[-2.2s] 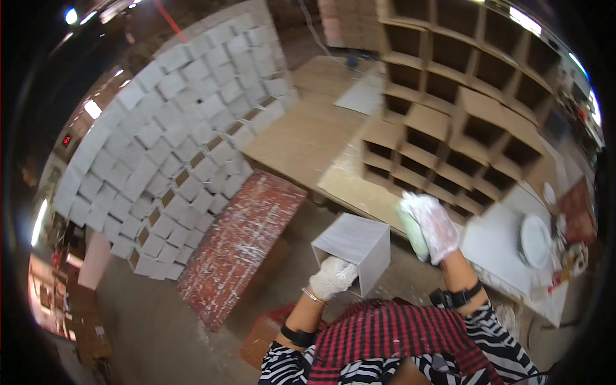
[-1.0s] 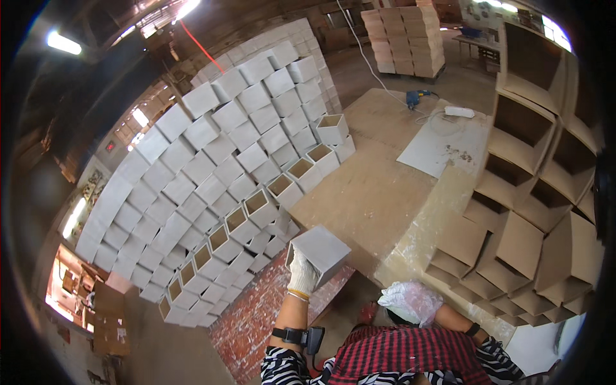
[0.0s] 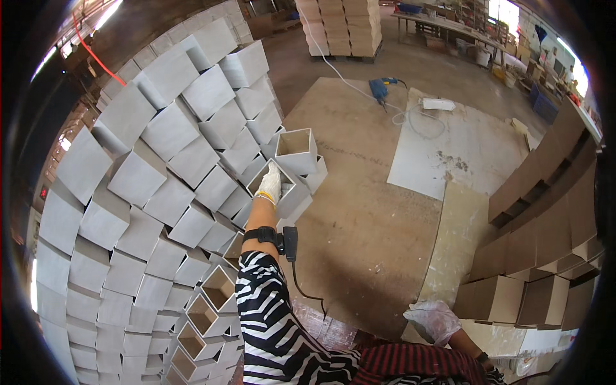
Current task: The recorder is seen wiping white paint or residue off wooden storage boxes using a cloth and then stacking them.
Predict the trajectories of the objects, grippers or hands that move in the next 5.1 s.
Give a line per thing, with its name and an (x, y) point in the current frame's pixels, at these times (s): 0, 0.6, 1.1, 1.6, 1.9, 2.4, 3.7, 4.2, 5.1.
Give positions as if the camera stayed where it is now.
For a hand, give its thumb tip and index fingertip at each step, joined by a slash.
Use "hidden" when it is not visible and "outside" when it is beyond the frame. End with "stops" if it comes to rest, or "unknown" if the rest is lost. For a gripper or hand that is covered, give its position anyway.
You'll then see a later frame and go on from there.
left hand: (271, 162)/(281, 171) (277, 159)/(286, 169) (293, 172)/(295, 171) (295, 172)/(295, 170) (290, 171)/(290, 168) (289, 171)/(287, 169) (307, 162)/(302, 157) (291, 190)/(280, 178) (293, 185)/(288, 177)

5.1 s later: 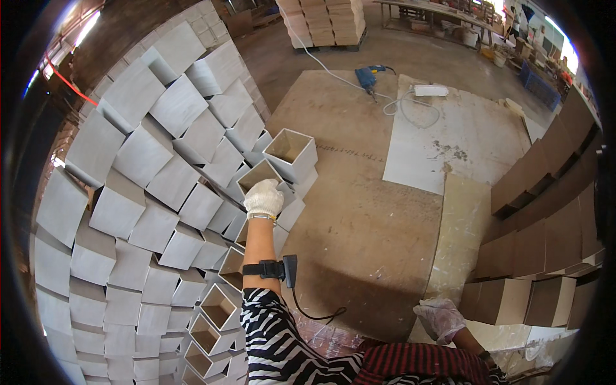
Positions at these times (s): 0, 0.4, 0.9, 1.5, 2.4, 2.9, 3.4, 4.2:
pale green wiping cloth: (427, 323) (427, 324) (425, 328) (425, 327) (425, 327) (431, 333) (463, 367) (503, 379)
left hand: (281, 193)/(275, 184) (296, 167)/(283, 147) (291, 161)/(286, 157) (286, 159)/(281, 158) (328, 174)/(321, 154) (375, 299)/(372, 283) (430, 358)/(429, 344) (486, 366)/(493, 352)
right hand: (423, 318)/(416, 307) (425, 319)/(417, 309) (420, 316)/(419, 314) (419, 318)/(417, 313) (422, 318)/(416, 312) (428, 330)/(421, 323) (462, 365)/(455, 358) (506, 370)/(506, 361)

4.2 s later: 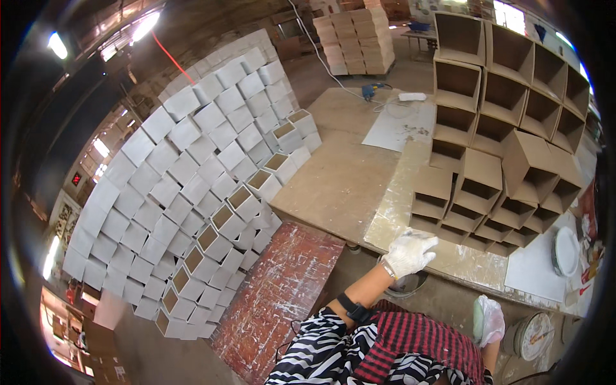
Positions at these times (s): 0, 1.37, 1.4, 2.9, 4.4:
pale green wiping cloth: (478, 321) (457, 315) (456, 315) (438, 303) (385, 213)
left hand: (432, 254)/(436, 238) (383, 262)/(382, 250) (382, 262)/(381, 250) (331, 234)/(328, 224) (300, 190)/(298, 185)
right hand: (478, 303)/(478, 295) (456, 305)/(455, 302) (455, 306)/(454, 303) (431, 293)/(428, 286) (382, 212)/(378, 207)

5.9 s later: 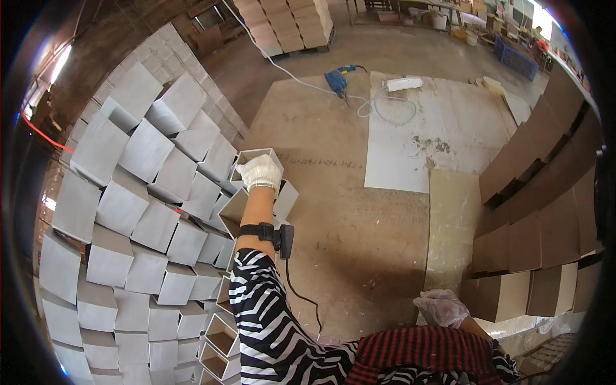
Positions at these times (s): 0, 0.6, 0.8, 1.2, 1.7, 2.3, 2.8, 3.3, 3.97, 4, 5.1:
white painted wooden box: (238, 212) (238, 212) (238, 212) (246, 213) (251, 210) (249, 208) (249, 214) (246, 222) (246, 216) (247, 215) (250, 221)
pale green wiping cloth: (427, 311) (425, 309) (427, 308) (425, 307) (429, 307) (431, 307) (431, 308) (433, 315) (435, 321) (436, 321) (449, 351)
left hand: (269, 166)/(264, 164) (268, 176)/(257, 169) (252, 221)/(237, 204) (256, 226)/(245, 227) (264, 208)/(256, 211) (263, 210)/(255, 212) (266, 216)/(254, 217) (310, 247)/(292, 227) (245, 230)/(246, 226) (245, 230)/(246, 226) (388, 340)/(395, 326)
right hand: (421, 301)/(420, 304) (419, 303)/(417, 300) (418, 301)/(417, 300) (420, 303)/(416, 295) (424, 299)/(423, 295) (424, 303)/(425, 294) (424, 306)/(424, 297) (422, 304)/(424, 300) (426, 315)/(428, 313) (426, 315)/(428, 313) (448, 353)/(441, 344)

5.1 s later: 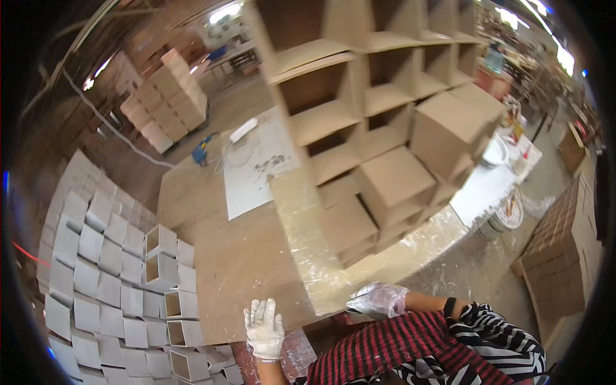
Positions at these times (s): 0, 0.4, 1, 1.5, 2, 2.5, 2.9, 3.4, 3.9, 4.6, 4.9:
pale green wiping cloth: (364, 305) (434, 290) (480, 275) (506, 242) (523, 205) (502, 159) (486, 162) (497, 160) (496, 177) (482, 177) (495, 185)
brown wooden box: (347, 228) (347, 228) (338, 247) (417, 275) (493, 197) (479, 194) (480, 193) (483, 186) (480, 195) stops
left hand: (279, 316)/(272, 301) (364, 276)/(355, 258) (308, 260)/(317, 256) (399, 304)/(378, 282) (482, 207)/(481, 203) (471, 198)/(468, 196) (471, 199)/(465, 198) (466, 193)/(463, 192) (464, 199)/(458, 197) stops
right hand: (365, 307)/(349, 303) (434, 289)/(424, 282) (487, 258)/(476, 262) (509, 226)/(499, 231) (522, 196)/(517, 193) (498, 157)/(497, 156) (488, 166)/(483, 163) (494, 153)/(487, 151) (497, 181)/(489, 173) (494, 185)/(489, 181) (501, 189)/(495, 185)

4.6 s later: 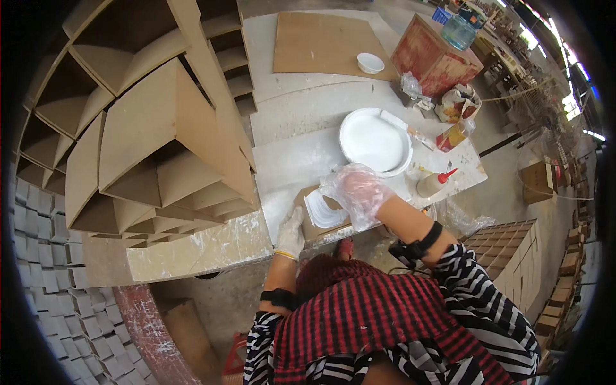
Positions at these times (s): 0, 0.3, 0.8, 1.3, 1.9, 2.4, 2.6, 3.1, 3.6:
pale green wiping cloth: (336, 190) (350, 210) (334, 198) (332, 227) (321, 187) (339, 198) (328, 204) (345, 220) (356, 189)
right hand: (351, 208)/(347, 199) (360, 220)/(351, 210) (352, 212)/(340, 205) (356, 246)/(329, 233) (325, 191)/(321, 186) (344, 204)/(340, 192) (334, 208)/(327, 198) (356, 227)/(347, 220) (372, 200)/(360, 191)

